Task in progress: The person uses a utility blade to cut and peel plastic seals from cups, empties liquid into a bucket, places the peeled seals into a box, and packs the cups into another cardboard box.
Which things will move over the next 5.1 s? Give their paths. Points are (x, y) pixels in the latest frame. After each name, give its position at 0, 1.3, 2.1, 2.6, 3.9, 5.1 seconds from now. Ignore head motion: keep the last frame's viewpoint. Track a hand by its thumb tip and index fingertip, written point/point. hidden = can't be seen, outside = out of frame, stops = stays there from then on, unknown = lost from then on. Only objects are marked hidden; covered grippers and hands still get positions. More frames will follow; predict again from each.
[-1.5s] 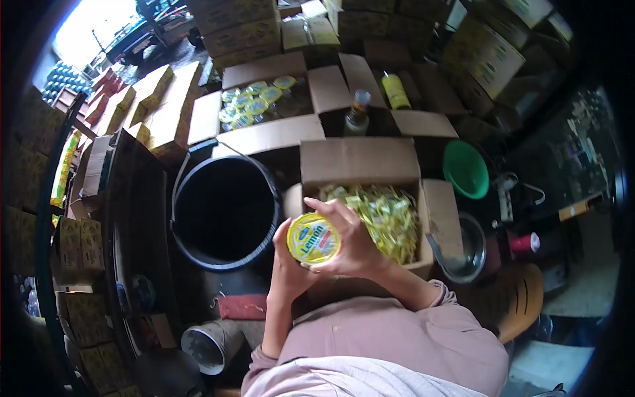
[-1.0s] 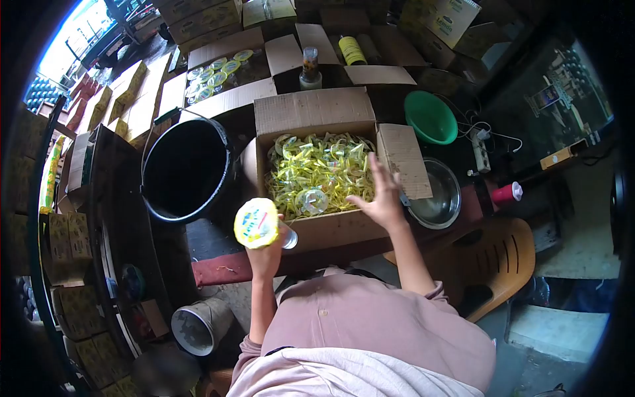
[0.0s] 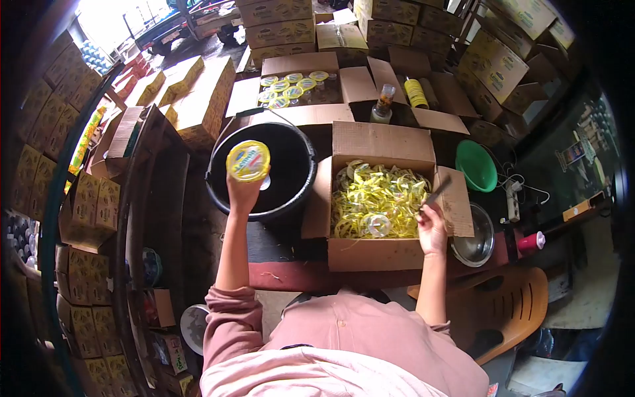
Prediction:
clear plastic lemon drink cup with yellow rim: (249, 163) hidden (264, 173) (269, 178) (263, 194) (250, 202)
metal utility blade: (437, 192) (266, 167) (287, 170) (276, 174) (332, 187) (336, 193)
right hand: (427, 208)/(430, 203) (276, 186)/(269, 174) (308, 173)/(290, 166) (297, 169)/(276, 172) (345, 198)/(337, 184) (348, 204)/(341, 191)

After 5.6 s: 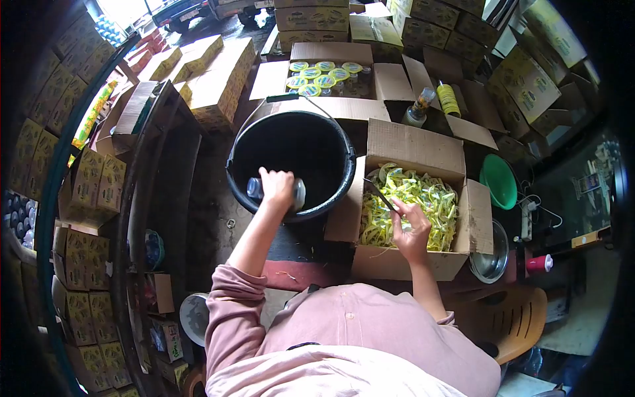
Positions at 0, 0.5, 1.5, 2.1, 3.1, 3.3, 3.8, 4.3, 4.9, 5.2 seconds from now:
clear plastic lemon drink cup with yellow rim: (278, 192) (275, 195) (303, 158) (312, 172) (319, 190) (324, 198) (330, 211) (404, 233) (453, 229) (453, 236)
metal utility blade: (382, 197) (390, 195) (395, 185) (338, 171) (338, 179) (339, 180) (350, 188) (422, 206) (466, 219) (466, 223)
left hand: (289, 202)/(286, 182) (288, 208)/(274, 189) (309, 162)/(296, 151) (323, 189)/(305, 155) (333, 216)/(327, 178) (338, 221)/(334, 183) (338, 233)/(350, 207) (397, 241)/(424, 228) (460, 247)/(459, 214) (463, 253)/(459, 222)
right hand: (397, 212)/(395, 199) (404, 214)/(405, 201) (390, 207)/(395, 194) (371, 170)/(364, 168) (365, 180)/(360, 175) (363, 185)/(359, 179) (368, 191)/(370, 189) (434, 214)/(432, 206) (477, 225)/(475, 220) (473, 227)/(474, 224)

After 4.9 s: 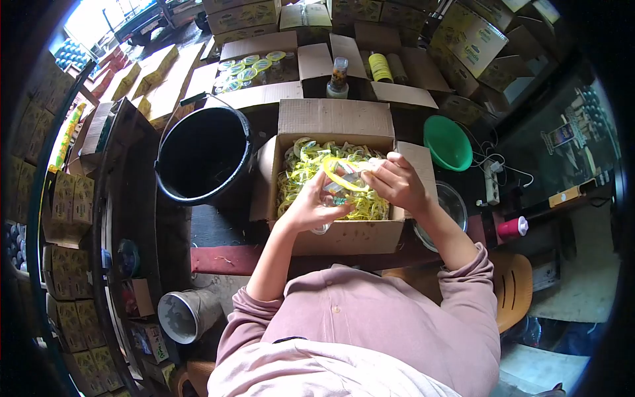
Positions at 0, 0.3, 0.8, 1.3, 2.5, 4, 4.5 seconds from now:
clear plastic lemon drink cup with yellow rim: (338, 189) (342, 197) (346, 194) (349, 170) (349, 187) (343, 173) (349, 178)
metal utility blade: (355, 176) (358, 181) (360, 171) (365, 159) (363, 162) (366, 164) (366, 169)
left hand: (352, 207)/(345, 172) (355, 214)/(353, 181) (342, 203)/(371, 192) (355, 190)/(346, 160) (345, 196)/(367, 178) (353, 197)/(346, 166) (352, 205)/(353, 171)
right hand: (373, 180)/(367, 175) (371, 184)/(369, 181) (373, 176)/(370, 169) (381, 165)/(380, 161) (376, 170)/(378, 165) (394, 166)/(392, 162) (388, 169)/(384, 166)

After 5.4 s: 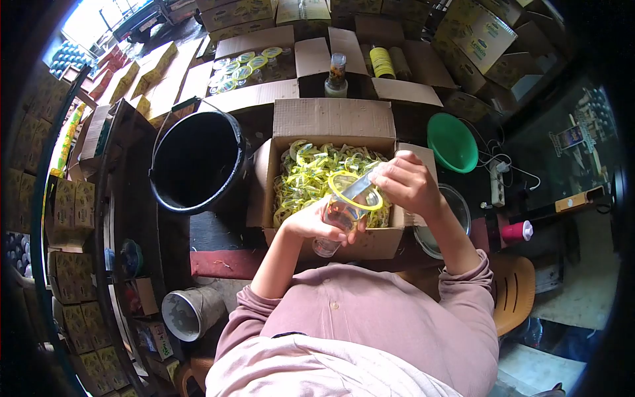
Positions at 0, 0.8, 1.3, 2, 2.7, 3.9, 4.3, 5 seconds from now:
clear plastic lemon drink cup with yellow rim: (345, 206) (335, 193) (332, 190) (336, 192) (335, 194) (339, 193) (347, 200) (340, 202)
metal utility blade: (358, 186) (397, 153) (371, 180) (365, 173) (372, 175) (368, 165) (372, 165) (364, 176)
left hand: (342, 241)/(363, 214) (337, 221)/(342, 174) (352, 220)/(332, 165) (352, 221)/(334, 165) (351, 225)/(335, 166) (352, 220)/(329, 163) (355, 233)/(341, 169) (342, 233)/(344, 176)
right hand: (381, 181)/(380, 182) (390, 177)/(396, 172) (369, 199)/(376, 197) (371, 193)/(373, 187) (372, 193)/(378, 188) (371, 191)/(375, 178) (374, 190)/(378, 181) (373, 193)/(374, 186)

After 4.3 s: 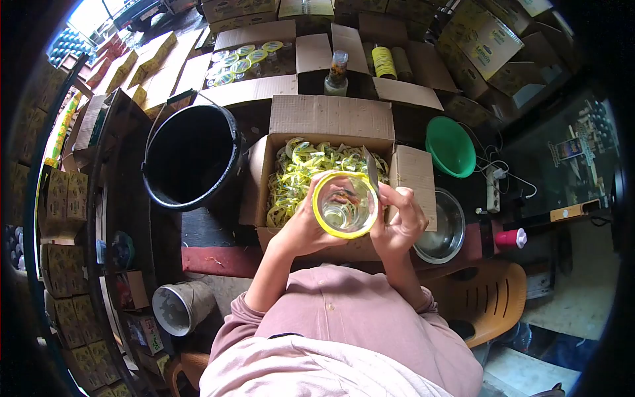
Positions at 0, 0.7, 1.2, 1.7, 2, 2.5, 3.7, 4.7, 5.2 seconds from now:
clear plastic lemon drink cup with yellow rim: (344, 205) (337, 207) (338, 208) (332, 198) (331, 192) (331, 196) (330, 190) (338, 193) (341, 196)
metal utility blade: (372, 171) (363, 182) (349, 192) (370, 177) (370, 171) (355, 182) (370, 187) (380, 179) (375, 175)
left hand: (351, 238)/(340, 173) (338, 239)/(342, 180) (337, 236)/(344, 181) (349, 233)/(337, 170) (344, 221)/(330, 169) (342, 226)/(333, 170) (352, 218)/(329, 164) (356, 223)/(336, 168) (356, 226)/(338, 172)
right hand: (373, 196)/(378, 188) (372, 199)/(374, 193) (376, 202)/(369, 197) (374, 196)/(378, 188) (373, 199)/(375, 190) (377, 202)/(372, 192) (366, 209)/(374, 202) (376, 202)/(383, 195) (374, 201)/(379, 192)

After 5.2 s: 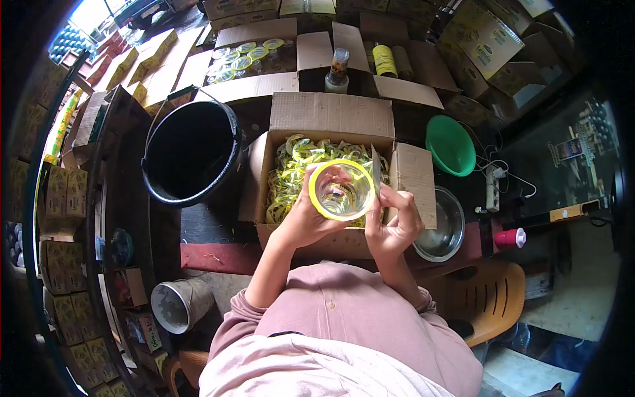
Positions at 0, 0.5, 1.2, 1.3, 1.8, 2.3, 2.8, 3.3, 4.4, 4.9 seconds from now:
clear plastic lemon drink cup with yellow rim: (341, 191) (340, 194) (344, 201) (350, 205) (335, 182) (345, 191) (342, 187) (347, 195) (349, 203) (347, 206)
left hand: (356, 222)/(338, 166) (352, 225)/(339, 169) (349, 233)/(345, 176) (352, 237)/(351, 180) (347, 211)/(334, 158) (357, 222)/(347, 169) (354, 215)/(345, 165) (354, 225)/(352, 174) (355, 238)/(355, 183) (351, 244)/(352, 183)

